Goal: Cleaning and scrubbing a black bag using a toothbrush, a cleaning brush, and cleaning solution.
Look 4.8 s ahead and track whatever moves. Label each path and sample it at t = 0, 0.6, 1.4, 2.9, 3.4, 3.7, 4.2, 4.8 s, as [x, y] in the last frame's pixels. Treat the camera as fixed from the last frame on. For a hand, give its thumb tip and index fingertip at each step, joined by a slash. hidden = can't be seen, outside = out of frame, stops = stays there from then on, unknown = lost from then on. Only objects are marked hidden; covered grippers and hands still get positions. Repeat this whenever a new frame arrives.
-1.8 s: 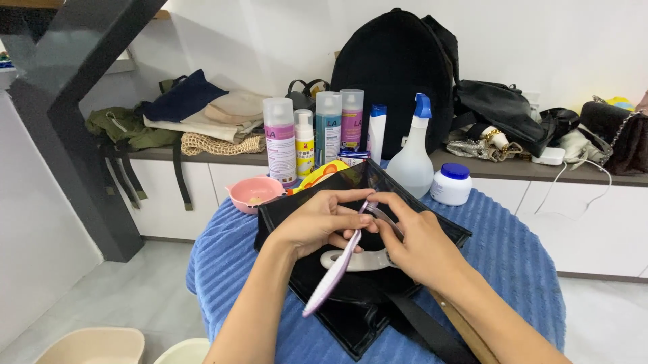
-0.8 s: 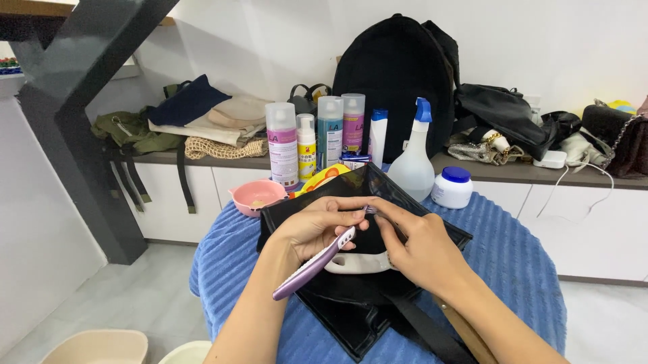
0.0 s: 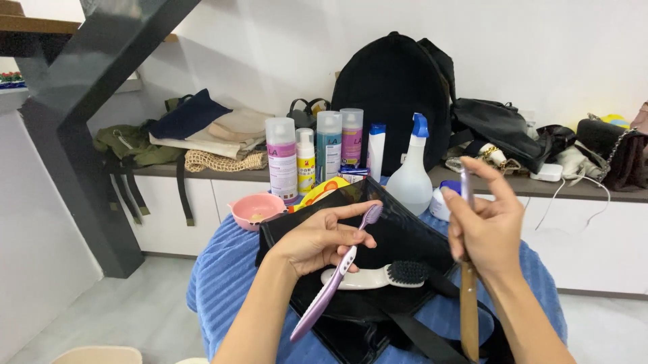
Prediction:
purple and white toothbrush: [339, 273] [348, 271] [356, 223] [374, 213] [374, 209] stops
knife with wooden handle: [468, 268] [447, 289] [446, 280] [434, 301] [442, 296] stops
left hand: [365, 238]/[376, 206] [370, 234]/[373, 198] [340, 189]/[319, 161] [384, 229]/[374, 198] [382, 224]/[371, 193] [384, 225]/[372, 194] [385, 226]/[375, 195] [381, 223]/[370, 194]
right hand: [447, 193]/[461, 157] [402, 225]/[391, 203] [416, 212]/[390, 203] [387, 226]/[378, 203] [393, 226]/[379, 203] [391, 230]/[377, 201] [394, 229]/[379, 201] [395, 221]/[380, 196]

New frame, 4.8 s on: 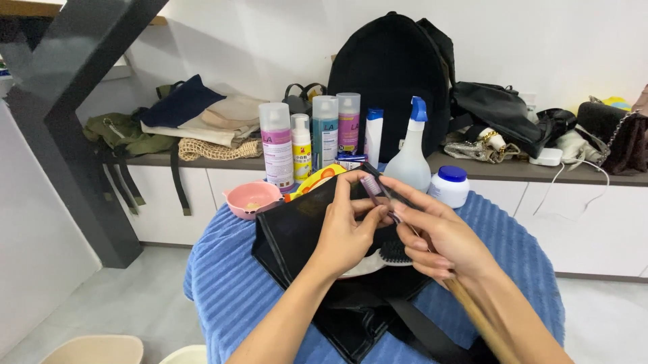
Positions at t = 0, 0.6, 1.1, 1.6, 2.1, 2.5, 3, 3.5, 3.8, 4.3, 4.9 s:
knife with wooden handle: [449, 279] [453, 277] [460, 280] [456, 280] [454, 279] [453, 282] [446, 290] [434, 294] [439, 290] stops
left hand: [381, 208]/[370, 179] [383, 209]/[373, 180] [380, 205]/[369, 180] [377, 206]/[371, 183] [385, 207]/[370, 185] [383, 204]/[365, 185] [380, 203]/[366, 185] [373, 204]/[367, 191] [370, 201]/[359, 189] stops
right hand: [397, 206]/[381, 181] [397, 212]/[376, 182] [401, 216]/[375, 185] [398, 214]/[374, 185] [405, 205]/[378, 187] [407, 204]/[381, 179] [392, 215]/[377, 181] [388, 212]/[375, 178] [392, 212]/[374, 178] [384, 215]/[371, 177] [392, 211]/[372, 182]

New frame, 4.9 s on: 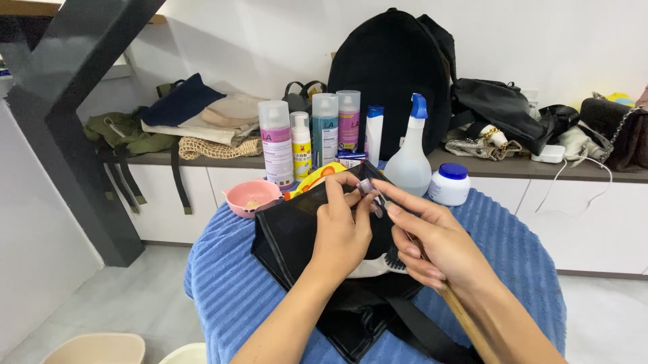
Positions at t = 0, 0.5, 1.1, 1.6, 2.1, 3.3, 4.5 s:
purple and white toothbrush: [371, 195] [364, 190] [364, 189] [363, 189] [364, 189] [369, 189] [363, 214]
knife with wooden handle: [440, 286] [453, 283] [456, 281] [455, 281] [456, 281] [459, 279] [447, 282]
left hand: [369, 198]/[359, 189] [366, 201]/[358, 188] [367, 201]/[359, 187] [367, 201]/[359, 188] [365, 202]/[358, 189] [375, 207]/[368, 189] [366, 185]/[371, 153]
right hand: [391, 211]/[370, 181] [396, 212]/[370, 180] [398, 212]/[371, 179] [398, 214]/[371, 179] [398, 215]/[371, 180] [402, 211]/[376, 178] [397, 206]/[379, 167]

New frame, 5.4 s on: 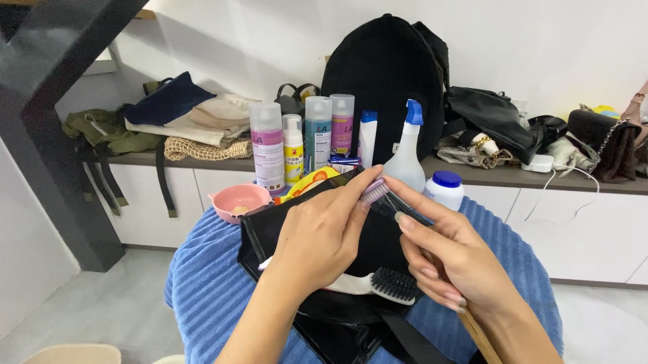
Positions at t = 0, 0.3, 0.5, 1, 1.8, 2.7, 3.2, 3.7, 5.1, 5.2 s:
left hand: [365, 202]/[377, 165] [361, 204]/[377, 167] [361, 204]/[376, 168] [361, 205]/[376, 168] [366, 207]/[381, 169] [370, 208]/[385, 173] [370, 207]/[386, 175] [373, 208]/[388, 180] [363, 204]/[375, 177] [364, 204]/[377, 178]

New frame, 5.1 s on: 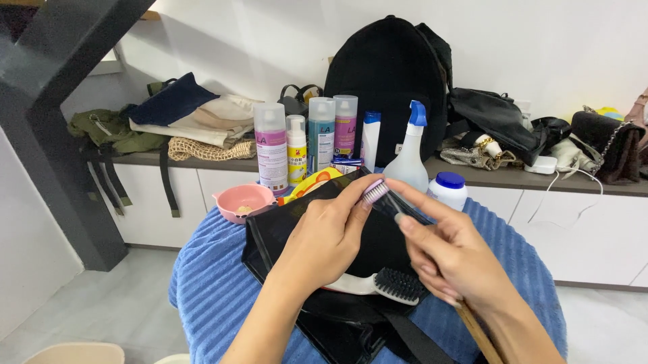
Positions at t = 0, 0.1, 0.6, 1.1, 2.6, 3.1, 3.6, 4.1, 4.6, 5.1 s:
purple and white toothbrush: [369, 197] [369, 197] [370, 201] [332, 248] [329, 245] [324, 261] [322, 261] [322, 262] [324, 259] [338, 264]
knife with wooden handle: [454, 299] [452, 300] [457, 296] [449, 305] [449, 296] [436, 300] [439, 297] [441, 309] [440, 293] [430, 302]
left hand: [367, 202]/[379, 176] [369, 202]/[381, 177] [372, 205]/[387, 185] [372, 216]/[394, 214] [359, 218]/[367, 216] [366, 219]/[377, 216] [361, 216]/[365, 212] [363, 222]/[367, 219] [359, 222]/[369, 209] [374, 219]/[393, 211]
right hand: [399, 224]/[382, 180] [398, 220]/[382, 178] [417, 210]/[402, 176] [390, 226]/[375, 189] [404, 215]/[390, 190] [382, 229]/[368, 198] [388, 224]/[373, 200] stops

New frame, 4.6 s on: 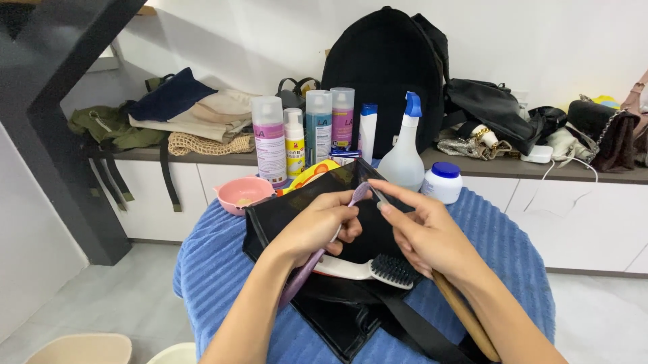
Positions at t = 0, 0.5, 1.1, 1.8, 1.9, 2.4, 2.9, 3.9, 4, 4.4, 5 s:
purple and white toothbrush: [324, 245] [338, 249] [340, 251] [335, 249] [335, 250] [336, 249] [334, 242] [333, 246] [333, 246] [323, 241] [324, 242]
knife with wooden handle: [434, 273] [425, 282] [441, 272] [435, 273] [432, 274] [431, 274] [433, 276] [432, 279] [432, 277] [443, 272] [441, 274]
left hand: [357, 208]/[367, 196] [372, 205]/[390, 198] [374, 210]/[385, 197] [370, 207]/[375, 186] [368, 206]/[376, 184] [370, 205]/[375, 186] [363, 198]/[369, 184] [367, 205]/[382, 198] [368, 205]/[383, 198] [357, 196]/[373, 190] [359, 201]/[372, 195]
right hand: [384, 209]/[368, 187] [382, 211]/[371, 188] [394, 200]/[380, 180] [386, 208]/[377, 185] [385, 206]/[376, 186] [395, 199]/[383, 180] [385, 206]/[374, 181] [387, 206]/[372, 187] [389, 203]/[376, 185] [397, 200]/[381, 180] [391, 206]/[372, 190]

